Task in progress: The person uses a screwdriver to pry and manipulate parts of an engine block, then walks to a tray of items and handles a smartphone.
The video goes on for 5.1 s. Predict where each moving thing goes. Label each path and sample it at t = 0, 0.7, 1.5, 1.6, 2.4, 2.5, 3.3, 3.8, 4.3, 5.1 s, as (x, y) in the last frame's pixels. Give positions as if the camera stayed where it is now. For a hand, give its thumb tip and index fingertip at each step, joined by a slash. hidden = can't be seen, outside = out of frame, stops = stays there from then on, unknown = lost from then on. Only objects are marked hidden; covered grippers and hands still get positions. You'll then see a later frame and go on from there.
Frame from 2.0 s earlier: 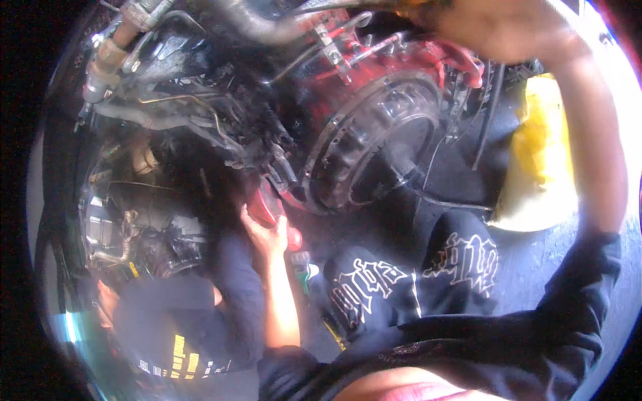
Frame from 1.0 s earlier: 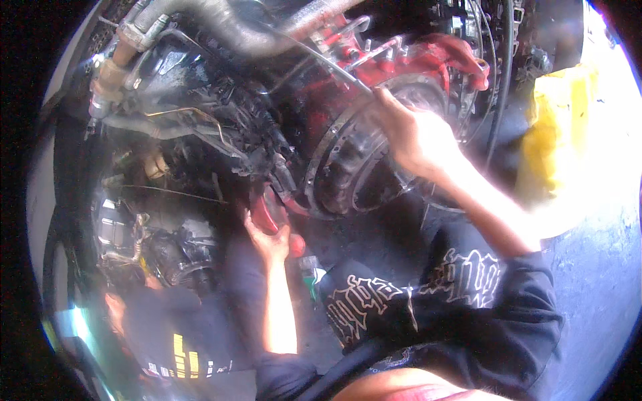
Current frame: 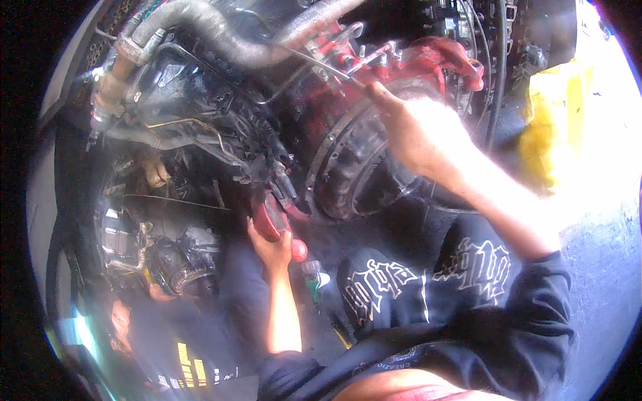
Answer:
long screwdriver with orange handle: (353, 79) (363, 71) (352, 84) (347, 85) (334, 36) (331, 32) (336, 92) (365, 66) (344, 56) (369, 81)
right hand: (394, 123)/(375, 84) (413, 102)/(391, 82) (389, 125)/(372, 90) (385, 125)/(369, 91) (405, 41)/(414, 56) (404, 36)/(414, 53) (362, 137)/(356, 95) (427, 107)/(388, 73) (400, 79)/(372, 65) (411, 122)/(394, 88)

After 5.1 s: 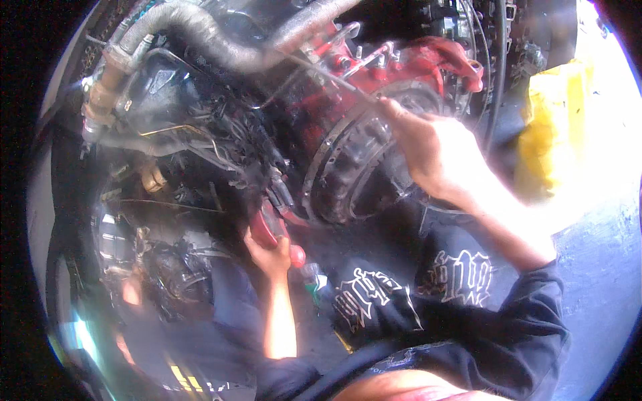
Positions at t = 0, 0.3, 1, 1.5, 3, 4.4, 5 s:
long screwdriver with orange handle: (359, 92) (346, 68) (336, 94) (337, 96) (354, 107) (343, 94) (361, 91)
left hand: (281, 235)/(253, 223) (275, 241)/(247, 227) (280, 237)/(250, 225) (272, 238)/(245, 225) (283, 231)/(253, 223) (288, 222)/(258, 213) (288, 220)/(259, 212)
right hand: (402, 133)/(384, 99) (407, 97)/(371, 73) (372, 138)/(360, 102) (389, 143)/(369, 109) (413, 160)/(393, 117) (378, 135)/(360, 106) (416, 140)/(404, 97)

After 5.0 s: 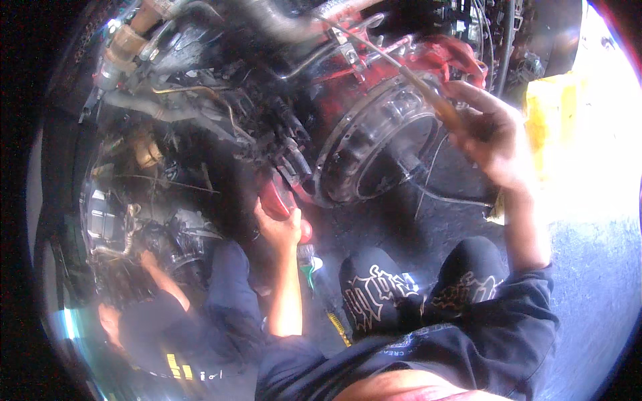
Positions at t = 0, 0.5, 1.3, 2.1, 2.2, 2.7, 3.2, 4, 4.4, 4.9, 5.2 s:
long screwdriver with orange handle: (403, 70) (414, 62) (392, 54) (398, 45) (398, 43) (402, 46) (403, 78) (417, 22) (414, 57) (394, 83) (413, 58)
right hand: (458, 135)/(451, 85) (469, 114)/(462, 81) (449, 100)/(434, 68) (461, 95)/(443, 67) (462, 91)/(441, 63) (464, 94)/(443, 72) (439, 125)/(423, 90) (481, 57)/(451, 41) (472, 107)/(440, 74) (428, 126)/(416, 90) (465, 101)/(436, 67)

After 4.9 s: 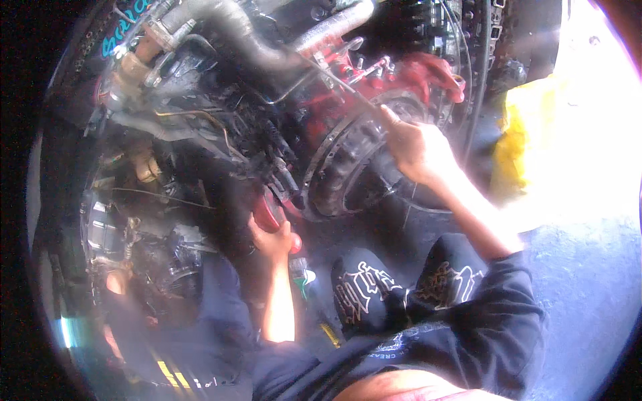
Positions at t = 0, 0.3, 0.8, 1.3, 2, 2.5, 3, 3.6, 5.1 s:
long screwdriver with orange handle: (365, 102) (376, 82) (371, 72) (362, 104) (368, 56) (371, 84) (366, 115) (365, 67) (373, 76)
right hand: (395, 135)/(384, 106) (419, 111)/(395, 87) (422, 102)/(399, 74) (389, 143)/(381, 111) (425, 88)/(414, 73) (420, 138)/(399, 94) (390, 157)/(384, 120) (419, 108)/(422, 101) (424, 125)/(406, 88)

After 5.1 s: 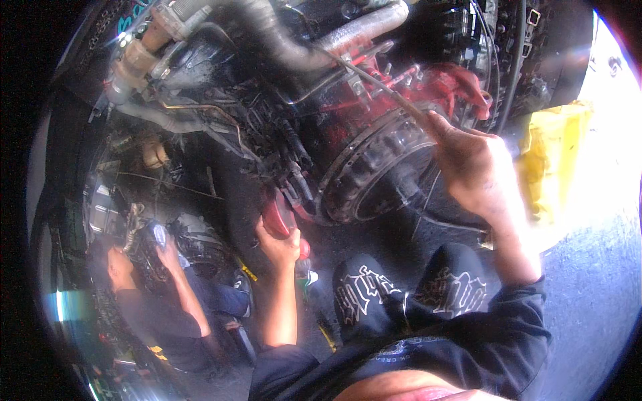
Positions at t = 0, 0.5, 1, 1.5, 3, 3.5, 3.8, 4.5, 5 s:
long screwdriver with orange handle: (399, 98) (379, 118) (394, 118) (388, 117) (392, 103) (373, 122) (382, 125) (356, 134) (387, 130)
right hand: (442, 150)/(430, 113) (410, 169)/(406, 132) (419, 159)/(417, 129) (415, 160)/(413, 128) (438, 151)/(423, 121) (391, 168)/(394, 134) (408, 171)/(407, 144) (367, 181)/(373, 150) (402, 173)/(407, 147)

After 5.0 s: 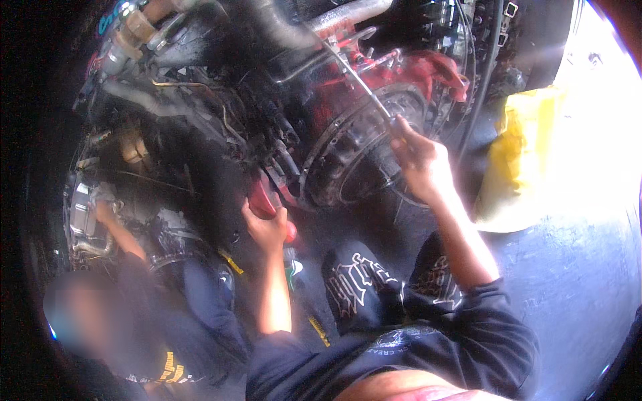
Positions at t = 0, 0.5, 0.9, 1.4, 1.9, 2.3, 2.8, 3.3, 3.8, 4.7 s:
long screwdriver with orange handle: (377, 103) (383, 82) (362, 89) (375, 97) (384, 84) (358, 101) (352, 94) (352, 98) (354, 95) (357, 104)
right hand: (393, 143)/(397, 120) (409, 113)/(407, 99) (378, 123)/(381, 105) (396, 139)/(396, 110) (407, 119)/(402, 90) (376, 144)/(378, 114) (366, 135)/(370, 106) (367, 142)/(369, 115) (368, 132)/(372, 106) (365, 136)/(369, 115)

